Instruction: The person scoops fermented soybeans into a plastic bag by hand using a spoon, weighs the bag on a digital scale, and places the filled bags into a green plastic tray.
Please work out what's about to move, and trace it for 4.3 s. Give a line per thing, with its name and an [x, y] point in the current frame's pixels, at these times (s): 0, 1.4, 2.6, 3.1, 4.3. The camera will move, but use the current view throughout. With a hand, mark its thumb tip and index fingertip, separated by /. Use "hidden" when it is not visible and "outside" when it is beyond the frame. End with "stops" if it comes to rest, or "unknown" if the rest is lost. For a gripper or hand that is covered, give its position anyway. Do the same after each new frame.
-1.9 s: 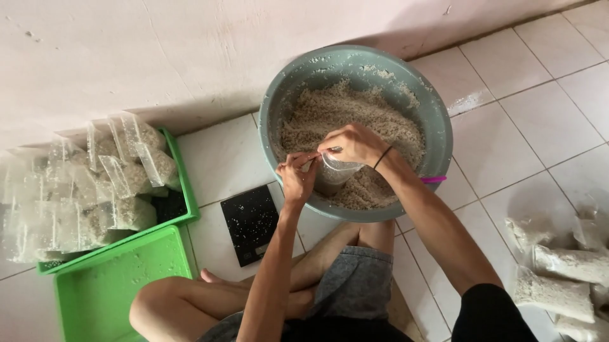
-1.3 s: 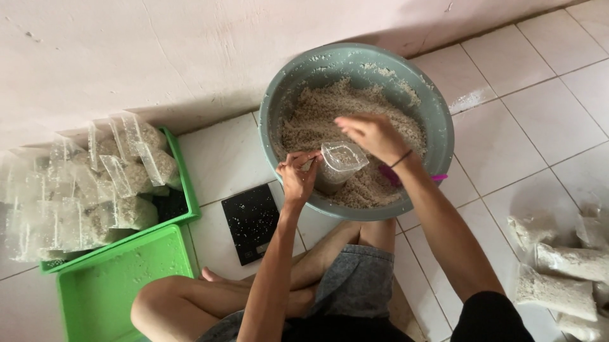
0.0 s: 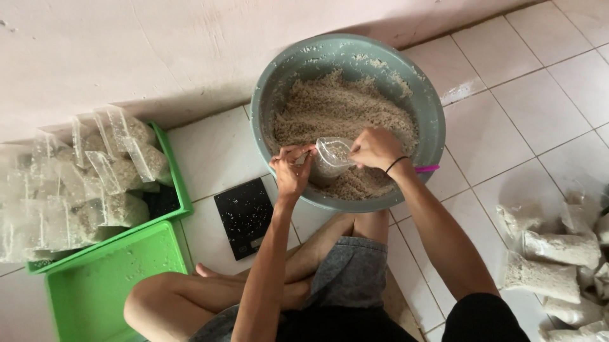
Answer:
clear plastic bag filled with soybeans: [332, 159] [332, 160] [325, 155] [322, 163] [233, 209]
left hand: [313, 150]/[313, 145] [314, 152]/[312, 149] [308, 159]/[305, 153] [302, 161]/[298, 162] [214, 220]/[213, 219]
right hand: [352, 158]/[350, 158] [379, 147]/[369, 139] [341, 159]/[344, 157] [338, 167]/[342, 168] [246, 204]/[245, 204]

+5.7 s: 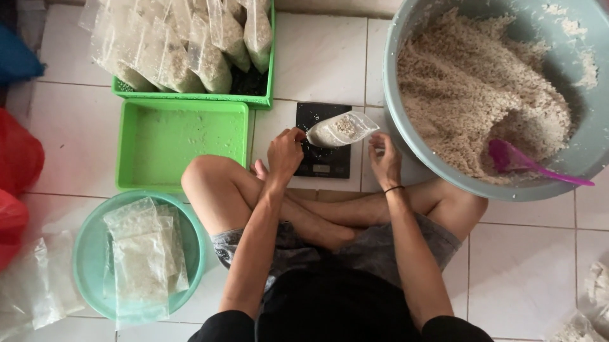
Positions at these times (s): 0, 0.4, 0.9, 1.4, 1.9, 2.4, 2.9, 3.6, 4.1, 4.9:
clear plastic bag filled with soybeans: [339, 130] [339, 130] [339, 130] [339, 130] [339, 129] [315, 118] stops
left hand: [297, 143]/[304, 138] [297, 144]/[303, 140] [296, 144]/[304, 140] [294, 150]/[298, 125] [331, 157]/[317, 101] [323, 131]/[313, 99] [321, 114]/[313, 109] [296, 104]/[295, 101] stops
right hand: [370, 147]/[373, 136] [366, 149]/[365, 141] [364, 150]/[362, 143] [364, 151]/[361, 143] [352, 141]/[364, 110] [326, 120]/[328, 103] [319, 113]/[324, 107] [327, 106]/[332, 103] stops

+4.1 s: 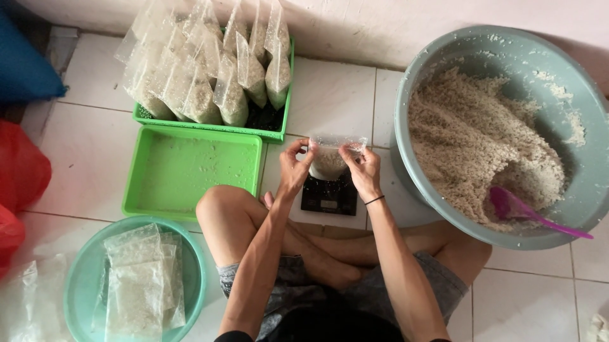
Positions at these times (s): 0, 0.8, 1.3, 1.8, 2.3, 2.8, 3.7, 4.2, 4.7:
left hand: [316, 146]/[316, 143] [317, 146]/[316, 143] [317, 146]/[317, 143] [320, 149]/[317, 149] [328, 152]/[325, 152] [336, 156]/[332, 154] [338, 149]/[332, 155] [330, 149]/[324, 157] [329, 149]/[323, 157]

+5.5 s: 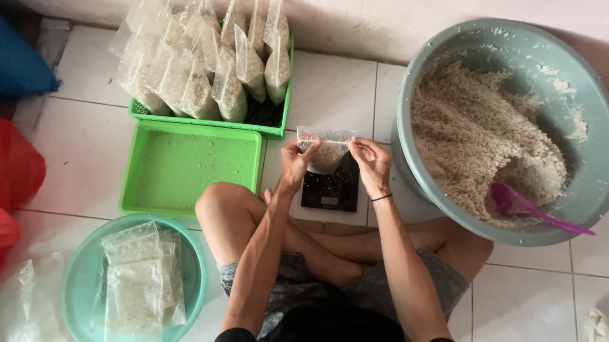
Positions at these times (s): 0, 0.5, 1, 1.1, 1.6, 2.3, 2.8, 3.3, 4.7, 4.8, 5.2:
clear plastic bag filled with soybeans: [326, 151] [327, 152] [328, 154] [329, 154] [328, 154] [327, 154] [328, 153] [330, 152] [235, 91] [233, 85] [240, 81]
left hand: [329, 140]/[324, 148] [330, 144]/[324, 149] [337, 148]/[331, 146] [336, 148]/[330, 145] [320, 147]/[315, 144] [314, 143]/[313, 142] [305, 139]/[307, 139] [318, 151]/[309, 137] [264, 113]/[229, 116] [259, 105]/[230, 109] [264, 95]/[231, 101]
right hand: [347, 146]/[352, 140] [342, 147]/[344, 141] [337, 149]/[340, 145] [339, 149]/[342, 144] [337, 147]/[340, 141] [338, 147]/[342, 140] [347, 145]/[351, 141] [353, 145]/[351, 143] [369, 186]/[386, 168] [371, 184]/[388, 169] [366, 186]/[382, 169]

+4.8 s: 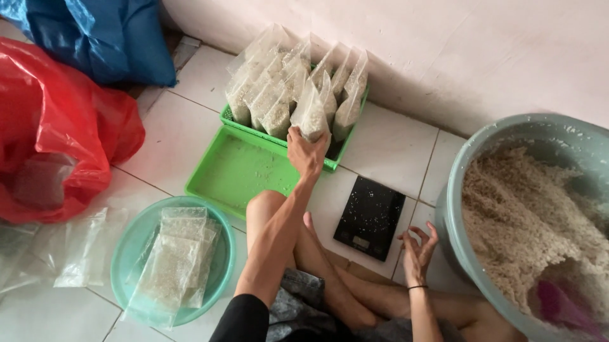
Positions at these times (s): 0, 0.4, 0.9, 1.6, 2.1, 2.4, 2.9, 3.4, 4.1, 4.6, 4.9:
clear plastic bag filled with soybeans: [309, 113] [316, 112] [323, 121] [320, 123] [324, 124] [315, 123] [313, 126] stops
left hand: [325, 134]/[301, 131] [332, 128]/[303, 125] [326, 143]/[309, 135] [312, 132]/[307, 149] [336, 153]/[336, 149] [326, 150]/[325, 140] [333, 147]/[328, 135] [331, 133]/[329, 130] [320, 150]/[320, 148] [288, 160]/[303, 153] [193, 224]/[198, 217]
right hand: [406, 233]/[427, 224] [401, 234]/[421, 223] [400, 237]/[416, 225] [395, 235]/[412, 222] [394, 236]/[406, 224] [394, 237]/[403, 225] [397, 238]/[407, 226] [407, 240]/[419, 229] [401, 237]/[409, 226] [384, 238]/[389, 226] [376, 236]/[385, 222]

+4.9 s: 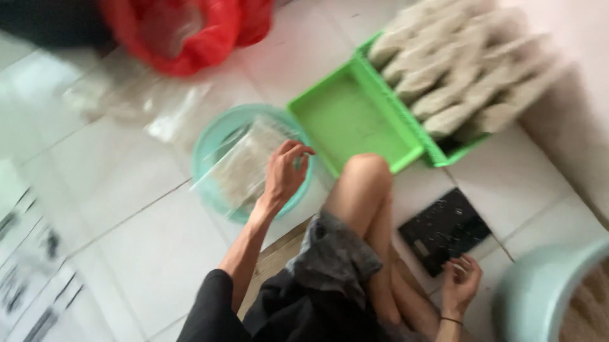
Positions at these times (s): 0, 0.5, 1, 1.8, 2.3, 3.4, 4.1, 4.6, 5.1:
empty clear plastic bag: [240, 168] [233, 177] [282, 150] [474, 287] [496, 275] [475, 272] [496, 272] [496, 270] [484, 268]
left hand: [305, 156]/[313, 153] [236, 215]/[211, 166] [273, 189]/[276, 133] [440, 292]/[559, 301] [469, 316]/[535, 250] [469, 291]/[483, 262] [460, 291]/[501, 230] [464, 243]/[472, 235] [450, 224]/[446, 228]
right hand: [450, 262]/[467, 256] [437, 272]/[452, 263] [444, 263]/[452, 254] [430, 290]/[490, 271] [438, 289]/[504, 266] [500, 288]/[499, 281] [533, 301]/[535, 284] [548, 311]/[555, 293] [555, 319]/[562, 303]

